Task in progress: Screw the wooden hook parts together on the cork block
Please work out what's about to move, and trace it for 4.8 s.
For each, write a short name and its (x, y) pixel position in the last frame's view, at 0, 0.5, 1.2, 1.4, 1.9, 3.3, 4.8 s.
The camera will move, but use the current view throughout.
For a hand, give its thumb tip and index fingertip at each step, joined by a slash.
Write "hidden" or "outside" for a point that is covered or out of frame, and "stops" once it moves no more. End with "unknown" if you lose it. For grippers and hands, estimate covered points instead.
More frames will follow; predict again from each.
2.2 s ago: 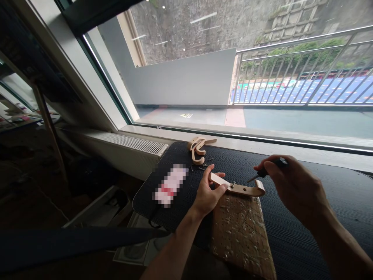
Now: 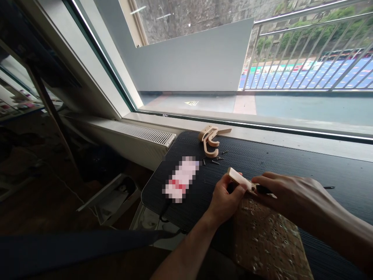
curved wooden hook with two holes: (245, 183) (240, 180) (239, 180) (242, 182) (244, 184) (253, 179) (248, 163)
black-handled screwdriver: (263, 190) (254, 192) (258, 191) (259, 191) (258, 186) (270, 170) (269, 178)
left hand: (245, 186)/(242, 175) (245, 186)/(241, 175) (246, 187)/(241, 176) (245, 188)/(241, 176) (246, 187)/(242, 176) (250, 171)/(244, 169) (260, 168)/(250, 165)

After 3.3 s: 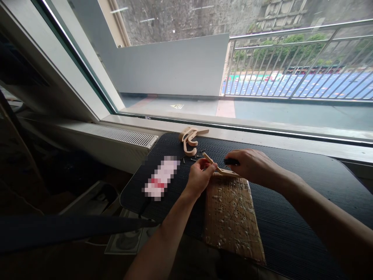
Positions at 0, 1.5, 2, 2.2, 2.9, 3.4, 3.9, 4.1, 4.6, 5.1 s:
curved wooden hook with two holes: (219, 170) (215, 157) (211, 156) (214, 163) (212, 168) (211, 170) (220, 174) (222, 176) (220, 171) (213, 154)
black-handled screwdriver: (231, 162) (230, 168) (230, 169) (229, 171) (226, 176) (222, 182) (223, 183) (225, 183) (223, 177) (270, 176)
left hand: (217, 164)/(214, 163) (222, 160)/(217, 159) (218, 158)/(215, 158) (216, 165)/(215, 163) (214, 178)/(217, 172) (213, 178)/(216, 175) (218, 173)/(222, 167) (217, 174)/(221, 172) (216, 174)/(221, 172) (210, 166)/(213, 162)
right hand: (230, 164)/(230, 167) (227, 172)/(227, 174) (225, 171)/(221, 171) (226, 173)/(222, 173) (228, 175)/(218, 175) (226, 179)/(221, 182) (227, 180)/(218, 177) (233, 181)/(220, 177) (224, 174)/(225, 179) (257, 176)/(252, 176)

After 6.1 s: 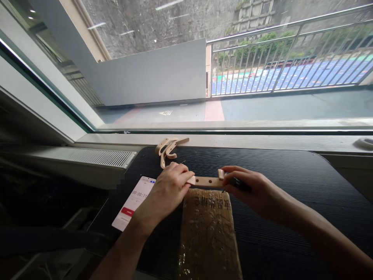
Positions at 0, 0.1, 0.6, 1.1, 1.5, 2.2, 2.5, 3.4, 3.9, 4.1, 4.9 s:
curved wooden hook with two holes: (203, 181) (203, 179) (200, 198) (200, 187) (203, 198) (199, 199) (198, 198) (184, 194) stops
black-handled screwdriver: (240, 184) (242, 182) (240, 203) (249, 186) (244, 199) (220, 184) (213, 187) (198, 198) stops
left hand: (191, 181)/(197, 177) (189, 180)/(195, 174) (188, 193)/(184, 171) (189, 184)/(184, 169) (191, 195)/(186, 184) (188, 197)/(184, 188) stops
right hand: (228, 186)/(224, 188) (228, 186)/(224, 186) (228, 205)/(227, 206) (234, 190)/(228, 185) (232, 201)/(230, 200) (211, 186)/(210, 188) (211, 189)/(205, 190) (201, 199)/(202, 202) stops

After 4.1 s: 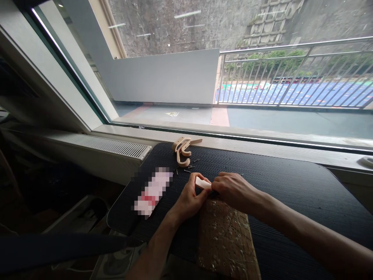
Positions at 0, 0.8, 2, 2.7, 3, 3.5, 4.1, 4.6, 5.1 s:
curved wooden hook with two holes: (205, 184) (205, 184) (206, 185) (208, 187) (222, 197) (225, 198) (227, 200) (227, 200) (228, 194)
black-handled screwdriver: (214, 193) (216, 191) (218, 189) (220, 186) (221, 186) (221, 186) (223, 189) (226, 192) (238, 168)
left hand: (211, 188)/(206, 181) (211, 189)/(207, 180) (212, 188)/(207, 181) (211, 190)/(200, 165) (217, 189)/(217, 187) (219, 188)/(218, 189) (220, 189)/(219, 190) (223, 187)/(222, 191) (220, 190)/(221, 193)
right hand: (219, 190)/(220, 195) (219, 192)/(219, 194) (219, 191)/(218, 194) (219, 190)/(218, 192) (217, 191)/(221, 193) (222, 191)/(225, 193) (226, 194)/(224, 196) (230, 199)/(225, 201) (225, 173)/(227, 177)

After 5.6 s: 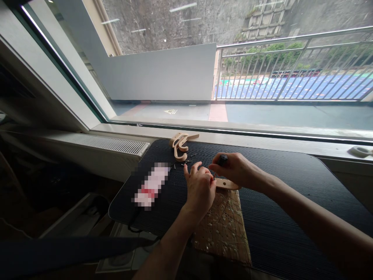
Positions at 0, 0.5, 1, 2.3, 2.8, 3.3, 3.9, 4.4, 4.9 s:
black-handled screwdriver: (222, 161) (222, 160) (225, 161) (224, 161) (224, 162) (224, 160) (220, 164) (214, 163) (216, 164)
right hand: (211, 167)/(214, 171) (212, 166)/(215, 170) (214, 167)/(216, 169) (225, 166)/(222, 164) (223, 166)/(222, 166) (223, 166)/(221, 164) (222, 167)/(218, 169) (214, 165)/(210, 161) (215, 167)/(212, 164)

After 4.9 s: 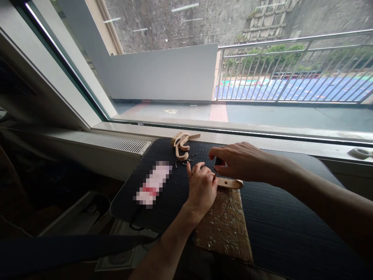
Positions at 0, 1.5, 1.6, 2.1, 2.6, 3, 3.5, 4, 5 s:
right hand: (218, 165)/(214, 162) (222, 165)/(219, 165) (220, 164)/(219, 164) (219, 163)/(219, 163) (219, 165)/(218, 164) (221, 166)/(220, 165) (224, 166)/(224, 168) (225, 167)/(224, 168) (225, 166)/(228, 170)

